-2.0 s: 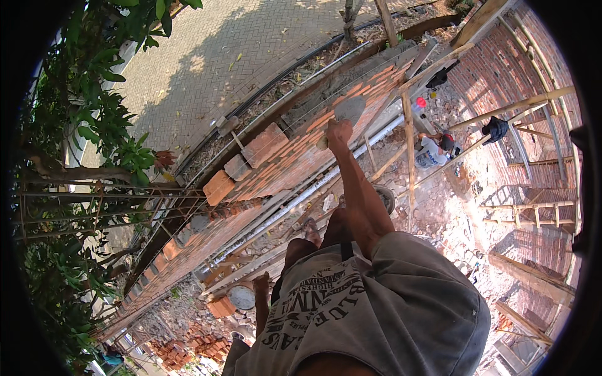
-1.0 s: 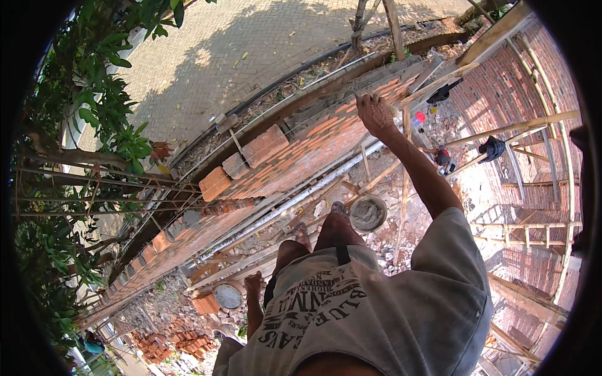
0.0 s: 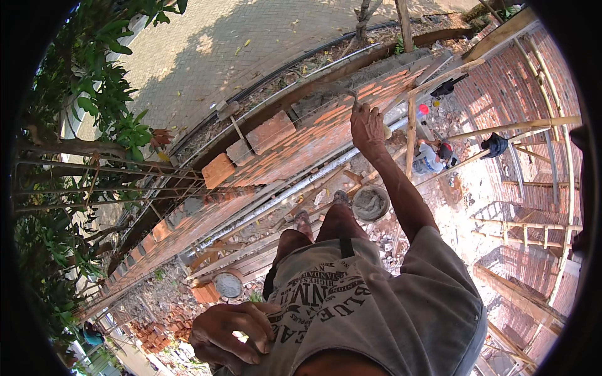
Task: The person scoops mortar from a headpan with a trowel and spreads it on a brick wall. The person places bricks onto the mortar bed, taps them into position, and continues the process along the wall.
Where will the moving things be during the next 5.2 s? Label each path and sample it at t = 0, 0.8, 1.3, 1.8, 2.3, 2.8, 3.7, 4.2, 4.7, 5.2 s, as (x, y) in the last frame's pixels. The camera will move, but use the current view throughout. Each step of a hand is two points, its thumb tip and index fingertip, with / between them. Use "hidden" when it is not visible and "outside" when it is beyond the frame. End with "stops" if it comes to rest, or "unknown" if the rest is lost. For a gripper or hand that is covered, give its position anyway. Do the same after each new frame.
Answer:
metal masonry trowel: (348, 92) (358, 116) (362, 133) (334, 142) (324, 126) (337, 124) (373, 202) (386, 217) (380, 212) (374, 212)
left hand: (244, 363)/(257, 353) (232, 369)/(245, 371) (235, 369)/(241, 368) (228, 363)/(237, 362) (228, 373)/(230, 368) (225, 370)/(227, 368) (229, 255)/(234, 252) (243, 318)/(236, 320) (251, 309)/(245, 313) (252, 306)/(245, 310)
right hand: (356, 123)/(356, 117) (369, 139)/(369, 136) (377, 155)/(376, 153) (345, 164)/(351, 170) (331, 145)/(335, 154) (340, 143)/(344, 152) (370, 217)/(372, 219) (387, 229)/(388, 231) (372, 226)/(374, 224) (367, 226)/(370, 224)

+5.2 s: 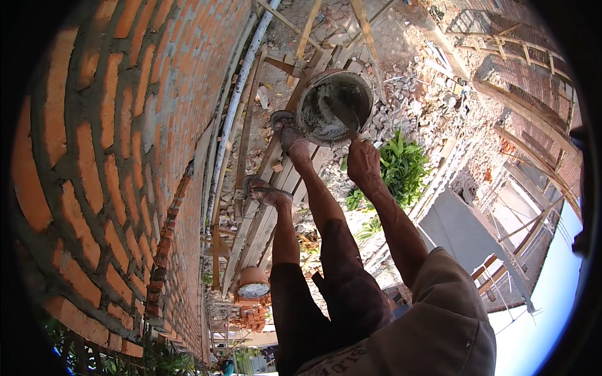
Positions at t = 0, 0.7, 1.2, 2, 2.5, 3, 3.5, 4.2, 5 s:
metal masonry trowel: (350, 118) (328, 112) (326, 123) (127, 328) hidden hidden hidden (91, 348) hidden
left hand: (289, 336)/(287, 340) (284, 337)/(283, 341) (281, 336)/(279, 339) (279, 312)/(286, 308) (306, 314)/(312, 311) (293, 312)/(298, 306) (263, 309)/(270, 304) (263, 310)/(270, 308) (277, 306)/(281, 302)
right hand: (352, 150)/(356, 142) (319, 132)/(322, 136) (324, 139)/(321, 147) outside/(313, 347) unknown

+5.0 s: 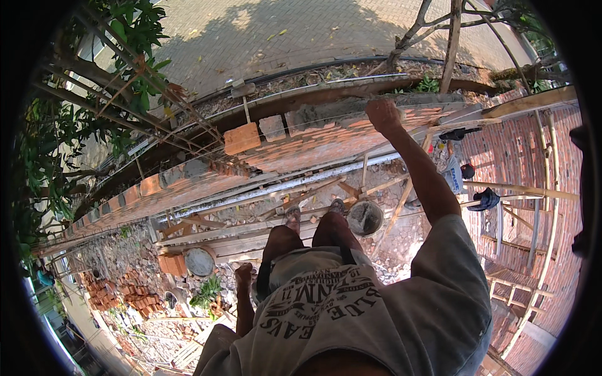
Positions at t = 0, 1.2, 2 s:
metal masonry trowel: (356, 102) (289, 162) (365, 219)
left hand: (251, 263)/(252, 266) (231, 273)/(234, 277) (222, 287)/(215, 294)
right hand: (371, 112)/(371, 108) (298, 179)/(300, 181) (361, 230)/(363, 230)

